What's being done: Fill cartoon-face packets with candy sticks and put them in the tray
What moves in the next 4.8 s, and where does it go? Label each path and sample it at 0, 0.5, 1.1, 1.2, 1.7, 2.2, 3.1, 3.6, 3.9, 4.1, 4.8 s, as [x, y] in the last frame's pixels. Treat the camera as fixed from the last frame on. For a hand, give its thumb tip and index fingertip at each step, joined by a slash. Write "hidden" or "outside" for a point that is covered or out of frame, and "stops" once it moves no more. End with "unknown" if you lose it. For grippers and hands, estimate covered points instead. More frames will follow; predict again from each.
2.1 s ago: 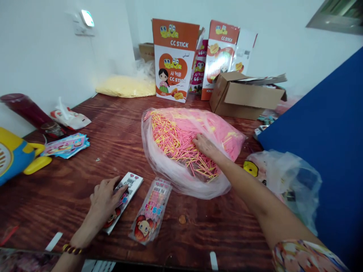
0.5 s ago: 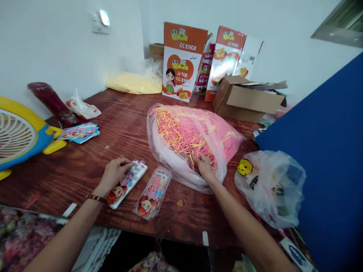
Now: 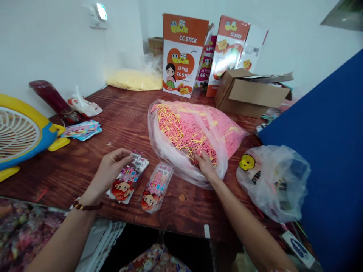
cartoon-face packet: [126, 180] [152, 189] [147, 184] [148, 184] [146, 185] [150, 179] [138, 179] [153, 182] [155, 186] stops
cartoon-face packet: hidden [125, 178] [125, 178] [125, 178] [125, 178] [125, 178] [125, 178] [125, 178] [125, 178] [125, 178] [135, 179]
bunch of candy sticks: [199, 156] [173, 159] [184, 150] [183, 151] [174, 159] [169, 163] [159, 169] [159, 179] [159, 182] stops
left hand: [135, 157]/[133, 157] [166, 169]/[162, 174] [163, 170]/[159, 181] [164, 170]/[160, 180] [163, 168]/[161, 177] [166, 165]/[168, 169] [159, 158]/[163, 159] [157, 168]/[158, 176] [155, 171]/[158, 168] [149, 169]/[151, 166] [136, 166]/[134, 163]
right hand: [194, 153]/[194, 154] [172, 160]/[172, 164] [186, 143]/[185, 142] [185, 143]/[184, 143] [176, 152]/[175, 152] [172, 155]/[168, 154] [169, 162]/[170, 165] [174, 164]/[174, 169] [202, 142]/[199, 145] unknown

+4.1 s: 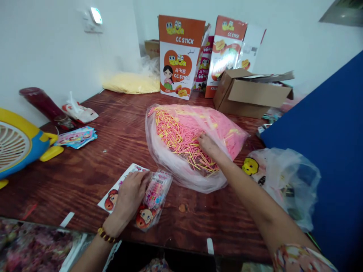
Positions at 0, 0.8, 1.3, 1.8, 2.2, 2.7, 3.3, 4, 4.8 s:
cartoon-face packet: [118, 189] [130, 191] [118, 197] [121, 195] [117, 194] [110, 189] [150, 199] [173, 194] [171, 189]
bunch of candy sticks: hidden hidden hidden [200, 163] [197, 162] [200, 159] [168, 164] [205, 159] [189, 164]
left hand: [147, 178]/[149, 174] [133, 175]/[131, 171] [129, 175]/[126, 176] [129, 171]/[127, 175] [125, 169]/[127, 171] [122, 163]/[122, 166] [164, 174]/[160, 179] [174, 178]/[173, 184] [175, 173]/[177, 178]

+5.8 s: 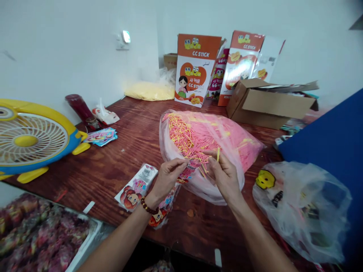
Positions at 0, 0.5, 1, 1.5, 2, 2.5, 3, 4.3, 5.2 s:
cartoon-face packet: [187, 172] [183, 174] [189, 186] [181, 182] [162, 188] [168, 195] [162, 202] stops
cartoon-face packet: [136, 187] [136, 187] [136, 187] [136, 187] [136, 187] [136, 187] [145, 181] [141, 189] [138, 188]
bunch of candy sticks: [188, 169] [183, 172] [187, 180] [182, 175] [164, 180] [168, 191] [165, 192] stops
left hand: [188, 165]/[191, 165] [185, 164]/[188, 162] [185, 166]/[189, 164] [188, 179]/[187, 177] [168, 182]/[165, 182] [164, 190]/[164, 176] [146, 174]/[143, 166] [140, 170]/[139, 170] [141, 170]/[138, 169]
right hand: [207, 157]/[202, 154] [199, 165]/[195, 165] [198, 166]/[198, 171] [193, 164]/[194, 168] [180, 172]/[181, 176] [217, 163]/[215, 165] [218, 156]/[214, 156] unknown

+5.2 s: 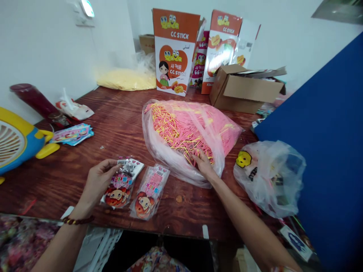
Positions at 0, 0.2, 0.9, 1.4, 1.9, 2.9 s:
cartoon-face packet: [120, 185] [120, 185] [119, 185] [129, 191] [150, 186] [156, 175]
bunch of candy sticks: [197, 154] [199, 155] [186, 151] [153, 157] [182, 147] [163, 168]
left hand: [124, 166]/[120, 165] [122, 165]/[119, 164] [132, 162]/[131, 166] [146, 168]/[144, 175] [157, 167]/[155, 176] [161, 161]/[164, 162]
right hand: [192, 155]/[191, 153] [193, 156]/[190, 153] [182, 152]/[182, 153] [148, 161]/[151, 165] [181, 139]/[179, 138] [167, 162]/[165, 152]

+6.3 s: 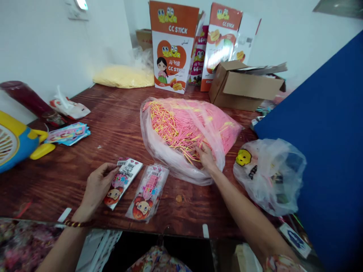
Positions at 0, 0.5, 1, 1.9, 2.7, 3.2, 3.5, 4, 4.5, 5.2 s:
cartoon-face packet: [119, 184] [117, 182] [116, 182] [141, 186] [150, 190] [154, 186] [154, 184] [151, 178] [151, 181] [151, 183]
bunch of candy sticks: hidden hidden hidden [172, 149] [180, 143] [164, 163] [158, 174] [155, 169] [155, 170] [155, 172]
left hand: [120, 168]/[119, 169] [120, 167]/[119, 167] [118, 167]/[117, 167] [150, 166]/[147, 170] [156, 173]/[155, 183] [158, 169]/[160, 174] [158, 166]/[160, 169] [151, 167]/[154, 166] [152, 167]/[155, 168] [153, 168]/[157, 169]
right hand: [195, 147]/[193, 147] [186, 149]/[186, 149] unknown

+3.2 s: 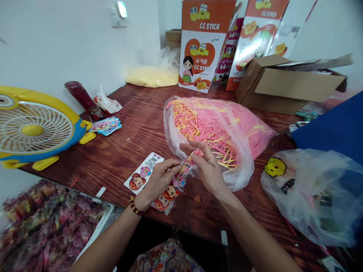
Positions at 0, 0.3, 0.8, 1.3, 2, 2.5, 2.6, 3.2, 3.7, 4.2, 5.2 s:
cartoon-face packet: [176, 181] [177, 179] [174, 174] [174, 176] [174, 178] [173, 179] [172, 182] [171, 182] [163, 189] [160, 196] [171, 187]
bunch of candy sticks: [190, 161] [182, 171] [179, 165] [179, 166] [179, 168] [178, 170] [176, 174] [174, 173] [166, 182] [163, 190] [173, 180]
left hand: [182, 166]/[183, 171] [182, 163]/[183, 166] [175, 163]/[177, 162] [176, 163]/[178, 164] [178, 164]/[181, 166] [179, 163]/[180, 166] [179, 163]/[181, 166] [181, 176]/[179, 174] [169, 179]/[171, 179] [161, 187]/[165, 179] [173, 188]/[168, 176]
right hand: [192, 153]/[191, 144] [191, 158]/[183, 147] [214, 151]/[210, 153] [206, 147]/[208, 149] [193, 146]/[197, 143] [188, 156]/[186, 159] [187, 162]/[183, 165] [181, 167]/[183, 161] [166, 173]/[176, 174] [166, 180]/[170, 185] [177, 188]/[177, 184]

